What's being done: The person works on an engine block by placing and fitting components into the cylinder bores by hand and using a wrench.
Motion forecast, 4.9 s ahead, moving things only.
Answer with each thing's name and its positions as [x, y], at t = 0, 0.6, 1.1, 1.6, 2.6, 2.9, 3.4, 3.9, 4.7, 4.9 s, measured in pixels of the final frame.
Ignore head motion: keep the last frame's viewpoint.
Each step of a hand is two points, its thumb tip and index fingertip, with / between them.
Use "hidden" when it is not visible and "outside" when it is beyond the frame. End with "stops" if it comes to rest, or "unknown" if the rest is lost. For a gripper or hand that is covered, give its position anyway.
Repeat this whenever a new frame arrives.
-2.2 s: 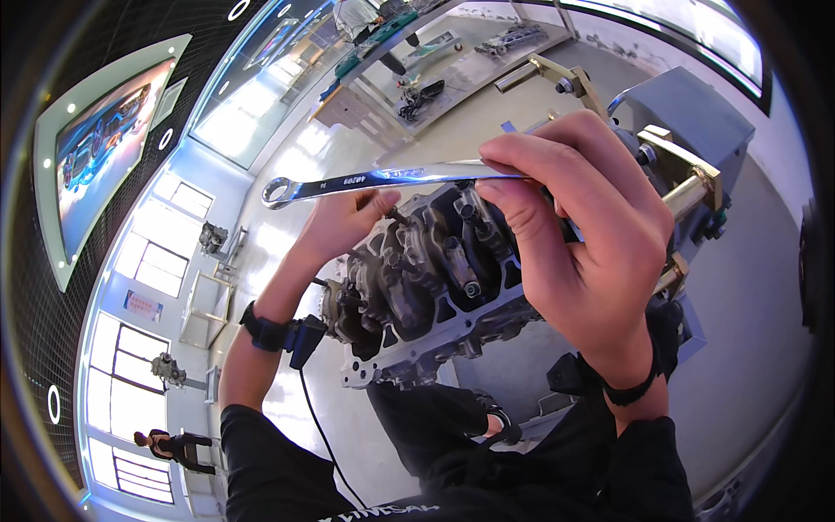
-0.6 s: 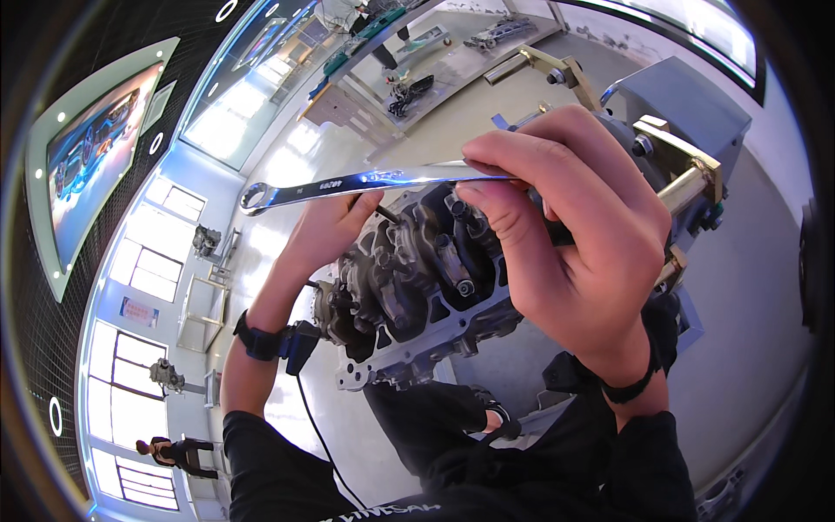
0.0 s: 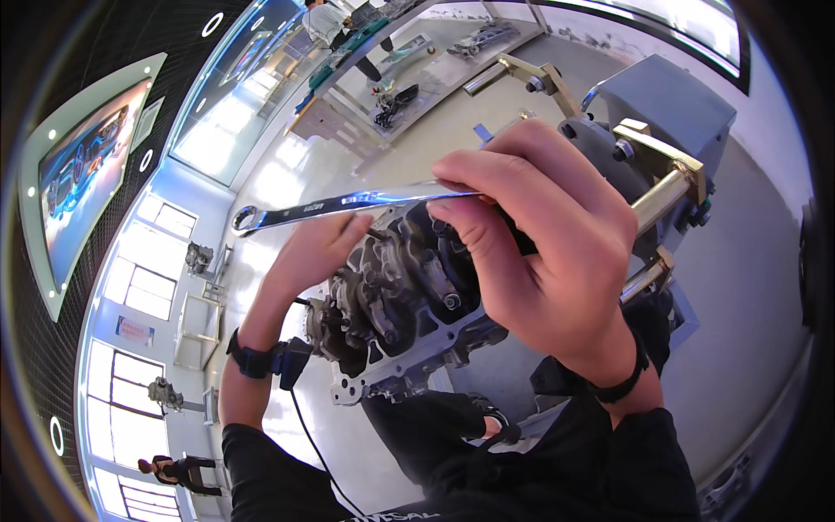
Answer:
chrome combination wrench: [381, 198] [378, 207] [414, 213] [450, 221] [444, 226] [450, 221] [493, 208] [474, 140] [436, 136] [452, 116]
dark bearing cap bolt: hidden hidden hidden [430, 191] [430, 191] [429, 187] [442, 185] [452, 189] stops
left hand: [358, 210]/[347, 224] [370, 212]/[361, 222] [367, 219]/[358, 207] [415, 216]/[432, 184] [440, 233]/[430, 179] [442, 236]/[437, 182] [438, 240]/[440, 189] [425, 195]/[427, 174] [445, 186]/[425, 200] [445, 188]/[421, 202]
right hand: [452, 195]/[456, 166] [446, 201]/[451, 177] [467, 202]/[465, 180] [489, 241]/[481, 238] [463, 264]/[449, 245] [474, 253]/[466, 238] [540, 241]/[532, 223] [538, 185]/[518, 153] [535, 179]/[512, 151] [553, 172]/[530, 143]

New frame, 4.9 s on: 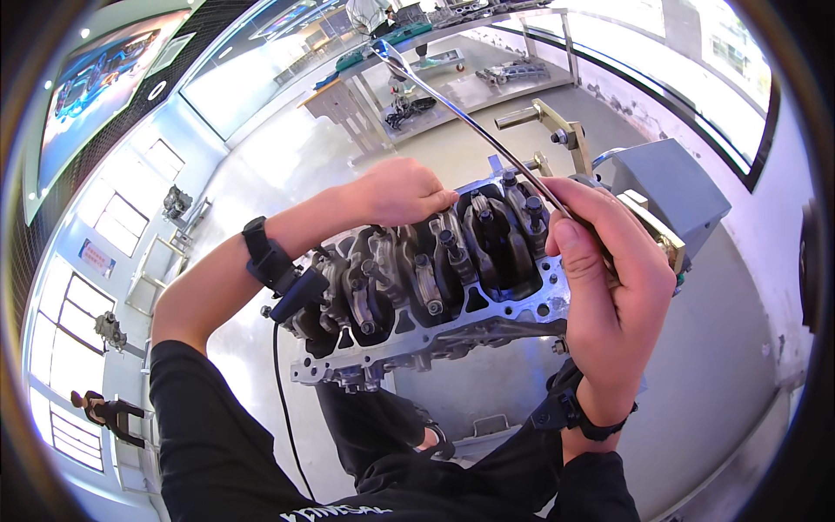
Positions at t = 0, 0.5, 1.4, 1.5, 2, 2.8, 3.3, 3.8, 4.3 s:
chrome combination wrench: [498, 146] [475, 169] [487, 164] [487, 164] [489, 164] [510, 146] [542, 135] [510, 160] [498, 182]
right hand: [566, 217]/[555, 188] [549, 224]/[535, 193] [558, 228]/[543, 204] unknown

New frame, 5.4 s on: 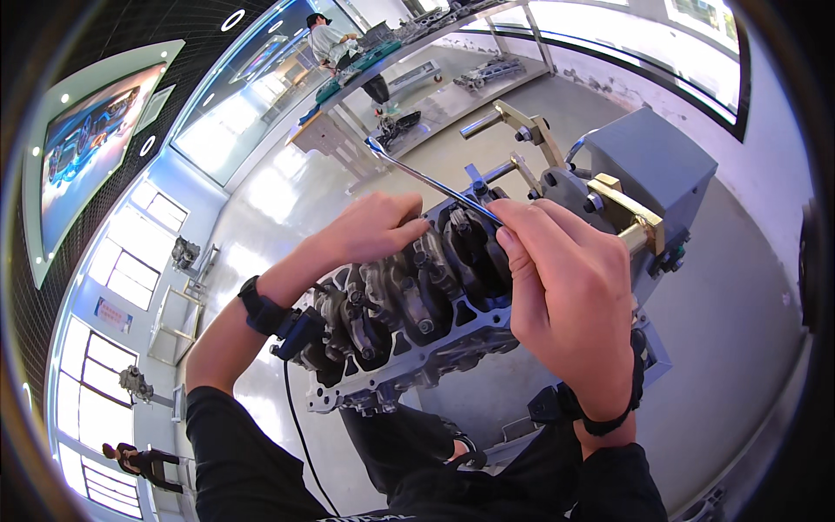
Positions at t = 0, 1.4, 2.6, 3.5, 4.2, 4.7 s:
chrome combination wrench: [457, 196] [448, 201] [438, 218] [436, 211] [435, 215] [432, 219]
left hand: [434, 216]/[405, 228] [424, 222]/[416, 221] [400, 190]/[391, 185] [416, 225]/[405, 216] [430, 220]/[418, 218] [427, 212]/[408, 220]
right hand: [519, 228]/[506, 211] [508, 235]/[498, 215] [497, 244]/[486, 230] stops

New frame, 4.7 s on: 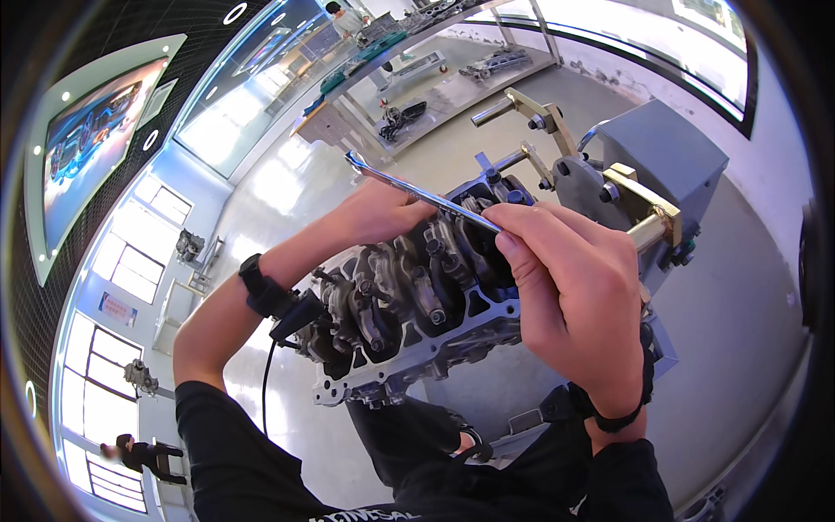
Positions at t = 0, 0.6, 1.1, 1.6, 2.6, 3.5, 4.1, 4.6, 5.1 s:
chrome combination wrench: [449, 205] [451, 202] [450, 202] [450, 203] [448, 206] [440, 212] [486, 187] [506, 185] [523, 194]
left hand: [439, 201]/[418, 209] [441, 201]/[412, 211] [442, 195]/[418, 204] [434, 195]/[408, 209] [431, 210]/[416, 213] [438, 201]/[406, 211] [443, 205]/[423, 199] [398, 163]/[408, 172] [433, 157]/[448, 169]

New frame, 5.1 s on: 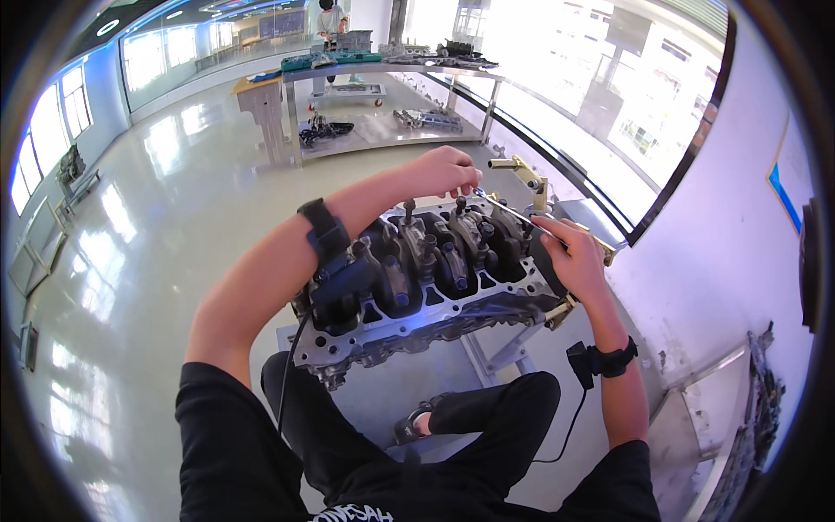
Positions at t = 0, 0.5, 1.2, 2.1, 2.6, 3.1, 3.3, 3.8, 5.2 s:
chrome combination wrench: [524, 219] [526, 223] [503, 222] [519, 209] [500, 181] [430, 151] [411, 169] [482, 169] [496, 209]
left hand: [476, 173]/[471, 185] [467, 152]/[470, 173] [472, 176]/[468, 186] [475, 181]/[462, 189] [462, 177]/[446, 183] [451, 190]/[437, 202] [456, 209]/[438, 214] [434, 210]/[432, 214] [433, 218]/[434, 219]
right hand: [544, 237]/[536, 220] [548, 241]/[542, 227] [536, 245]/[519, 223] [547, 222]/[528, 204] [516, 177]/[514, 177] [442, 163]/[436, 162] [436, 185]/[414, 181] [474, 174]/[496, 171] [498, 207]/[518, 220]

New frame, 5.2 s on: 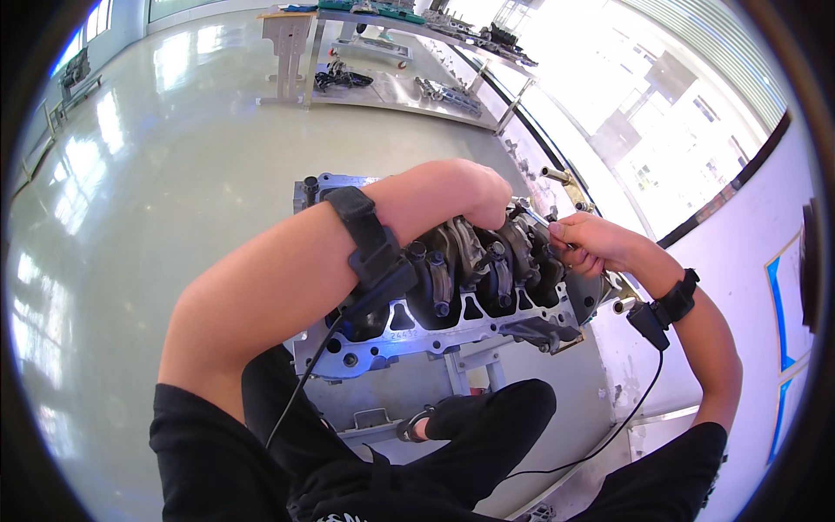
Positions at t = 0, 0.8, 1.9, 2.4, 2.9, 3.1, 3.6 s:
chrome combination wrench: [548, 226] [530, 169] [491, 141] [529, 158] [583, 192] [575, 212] [579, 231]
left hand: [483, 215]/[477, 214] [492, 208]/[485, 207] [499, 236]/[500, 195] [498, 207]/[500, 187] [503, 206]/[513, 207] [499, 213]/[510, 211] [502, 216]/[514, 211]
right hand: [550, 224]/[568, 245] [536, 179]/[531, 168] [502, 166]/[502, 159] [521, 159]/[526, 158] [574, 178]/[576, 205] [562, 202]/[577, 226] [554, 220]/[576, 235]

